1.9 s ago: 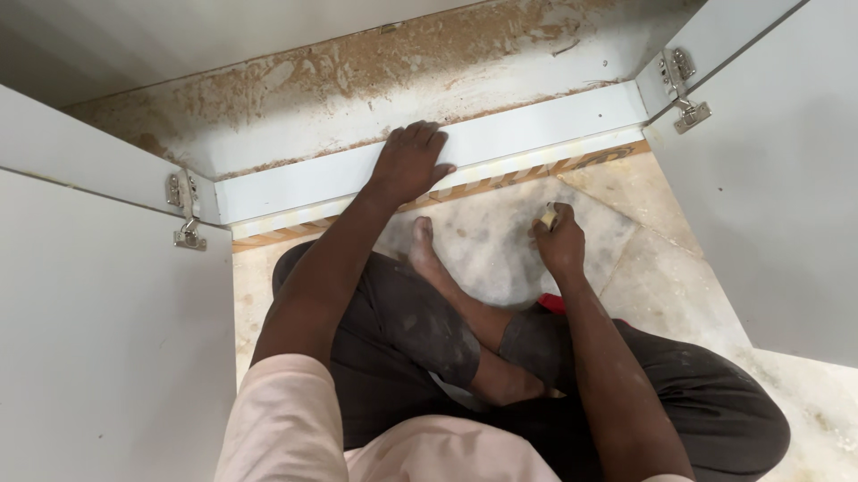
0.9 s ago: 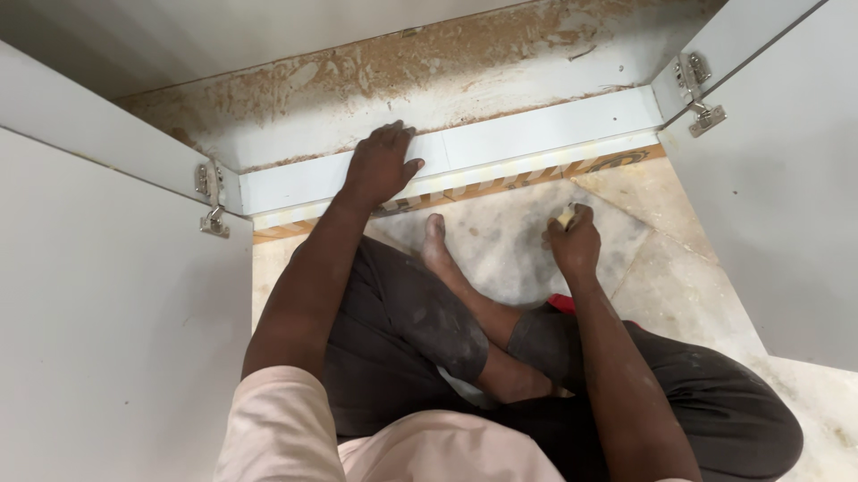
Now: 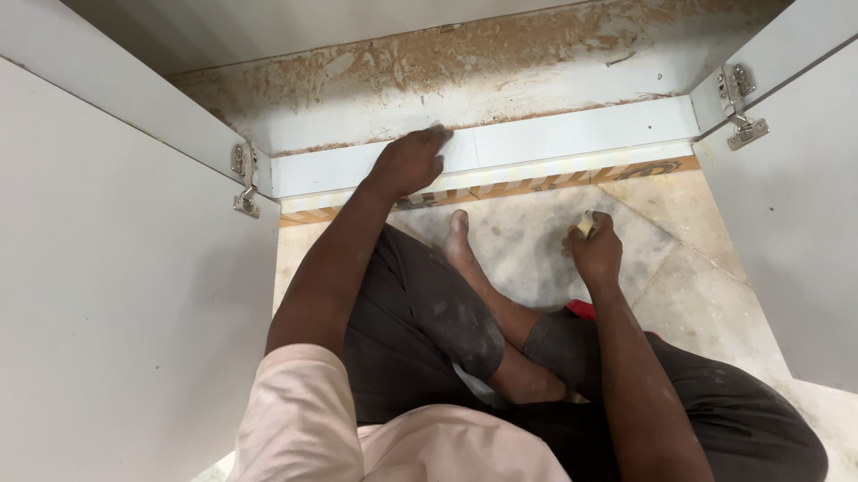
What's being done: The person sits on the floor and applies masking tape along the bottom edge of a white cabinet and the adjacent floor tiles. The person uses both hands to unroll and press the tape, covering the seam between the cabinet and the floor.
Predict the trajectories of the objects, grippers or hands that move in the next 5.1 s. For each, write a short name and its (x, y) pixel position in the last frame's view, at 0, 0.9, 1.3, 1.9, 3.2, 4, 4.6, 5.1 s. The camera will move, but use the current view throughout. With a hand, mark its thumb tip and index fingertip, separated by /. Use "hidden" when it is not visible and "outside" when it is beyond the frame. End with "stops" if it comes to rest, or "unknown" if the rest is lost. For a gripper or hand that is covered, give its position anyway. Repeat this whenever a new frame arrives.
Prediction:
roll of cream masking tape: (585, 225) (595, 227) (563, 264) (656, 288) hidden outside (739, 264) (647, 274)
left hand: (441, 165)/(450, 136) (473, 189)/(477, 176) (569, 256)/(561, 229) (652, 301)/(659, 248) outside outside (772, 258)/(804, 236) (663, 229)/(668, 213)
right hand: (572, 228)/(589, 217) (580, 229)/(602, 214) (551, 279)/(572, 232) (628, 323)/(705, 275) outside outside (760, 278)/(792, 262) (665, 270)/(676, 264)

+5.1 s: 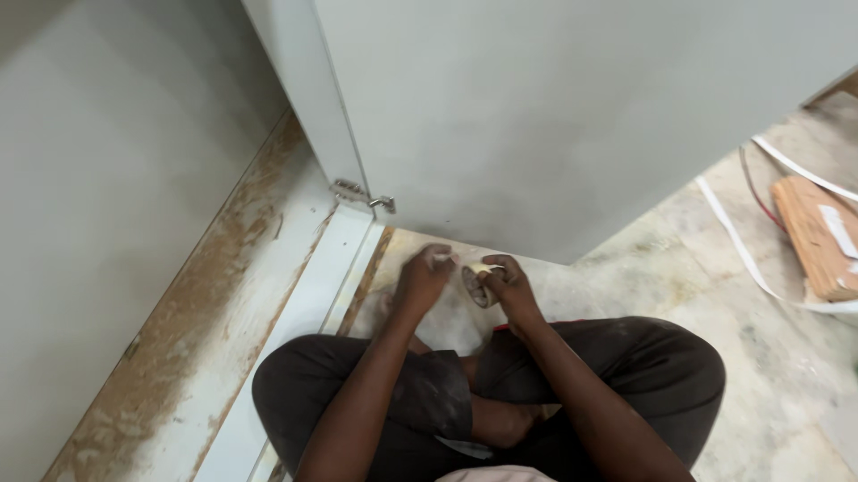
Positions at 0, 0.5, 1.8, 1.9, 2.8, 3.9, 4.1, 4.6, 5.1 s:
roll of cream masking tape: (479, 283) (472, 291) (469, 300) (468, 301) (465, 298) stops
left hand: (453, 256)/(446, 244) (399, 228)/(393, 229) (393, 228)/(388, 235) (391, 226)/(387, 235) (387, 230)/(383, 232) (381, 223)/(377, 226) (381, 226)/(376, 229) (388, 230)/(386, 234) (381, 228)/(370, 228)
right hand: (482, 272)/(483, 260) (472, 291)/(475, 277) (466, 306)/(467, 291) (465, 306)/(466, 291) (460, 304)/(463, 290) stops

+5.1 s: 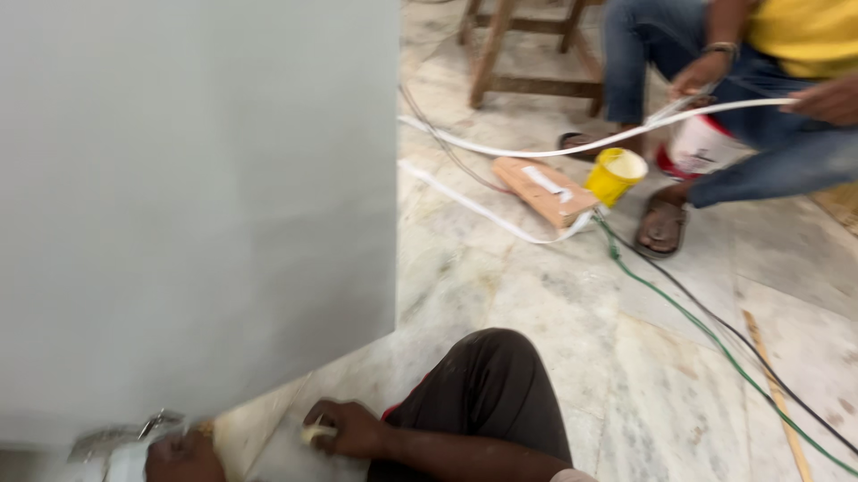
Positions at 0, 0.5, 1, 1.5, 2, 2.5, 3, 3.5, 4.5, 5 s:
roll of cream masking tape: (318, 432) (347, 417) (357, 432) (358, 430) (327, 438) (337, 425) (351, 431) (350, 435) (297, 436) (292, 435)
left hand: (198, 415)/(184, 425) (176, 431)/(161, 439) outside outside outside outside outside outside outside outside
right hand: (320, 442)/(313, 421) (346, 422)/(341, 404) (355, 428)/(347, 411) (354, 426)/(347, 409) (331, 441)/(324, 422) (339, 431)/(333, 415) (347, 427)/(340, 411) (346, 428)/(339, 412) (312, 444)/(302, 429) (309, 446)/(301, 428)

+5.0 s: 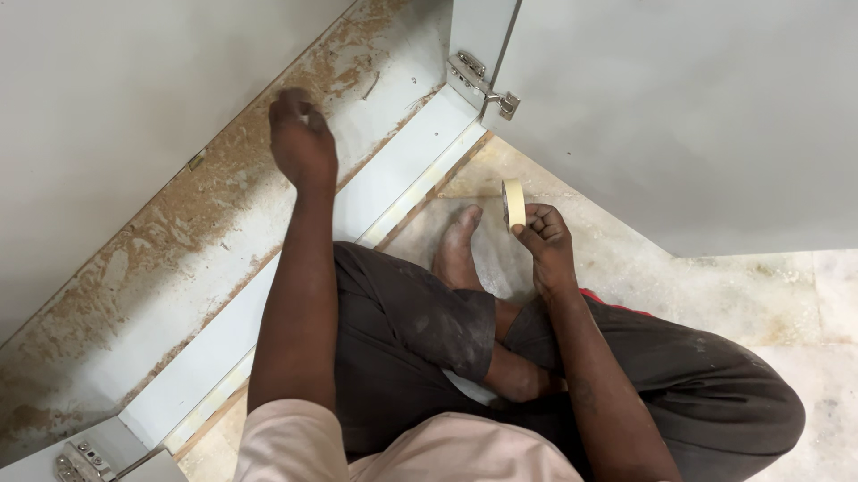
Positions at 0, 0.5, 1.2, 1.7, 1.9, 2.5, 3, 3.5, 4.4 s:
left hand: (321, 101)/(313, 99) (505, 208)/(503, 186) (513, 221)/(511, 206) (513, 221)/(508, 205) (513, 220)/(508, 209) (507, 212)/(503, 208) (502, 198)/(495, 192) (510, 221)/(503, 218) (506, 228)/(498, 215)

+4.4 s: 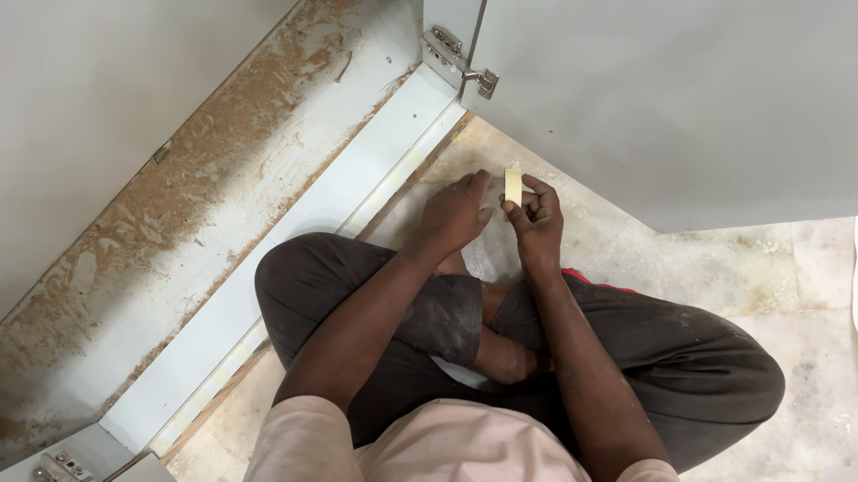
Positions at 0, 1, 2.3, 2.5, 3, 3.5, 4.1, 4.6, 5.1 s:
roll of cream masking tape: (512, 189) (489, 196) (456, 164) stops
left hand: (491, 206)/(483, 192) (477, 179)/(467, 176) (421, 112)/(426, 103) (423, 114)/(423, 102) (423, 112)/(420, 99) (418, 110)/(421, 97) (422, 109)/(425, 102) (431, 117)/(419, 97) (431, 118)/(422, 95)
right hand: (506, 203)/(522, 180) (483, 198)/(492, 176) (441, 132)/(448, 133) (440, 133)/(448, 145) (439, 131)/(452, 151) (439, 131)/(453, 153) (435, 131)/(448, 151) stops

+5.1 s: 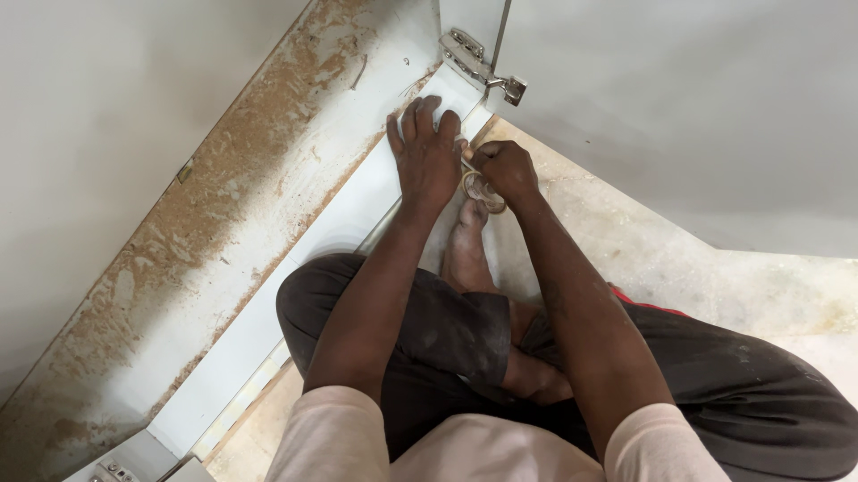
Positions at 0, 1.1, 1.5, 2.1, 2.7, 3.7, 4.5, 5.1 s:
roll of cream masking tape: (484, 191) (485, 187) (485, 187) (486, 193) (485, 197) (472, 192) (512, 232) (504, 219)
left hand: (461, 143)/(453, 121) (459, 168)/(456, 140) (462, 167)/(460, 144) (459, 156)/(456, 137) (460, 156)/(449, 143) (441, 142)/(437, 145) (436, 170)/(424, 147) (502, 216)/(490, 200)
right hand: (464, 152)/(477, 173) (473, 151)/(476, 162) (471, 153)/(477, 167) (471, 155)/(479, 176) (466, 163)/(475, 177) (460, 163)/(462, 170) (505, 215)/(505, 194) (495, 233)/(497, 195)

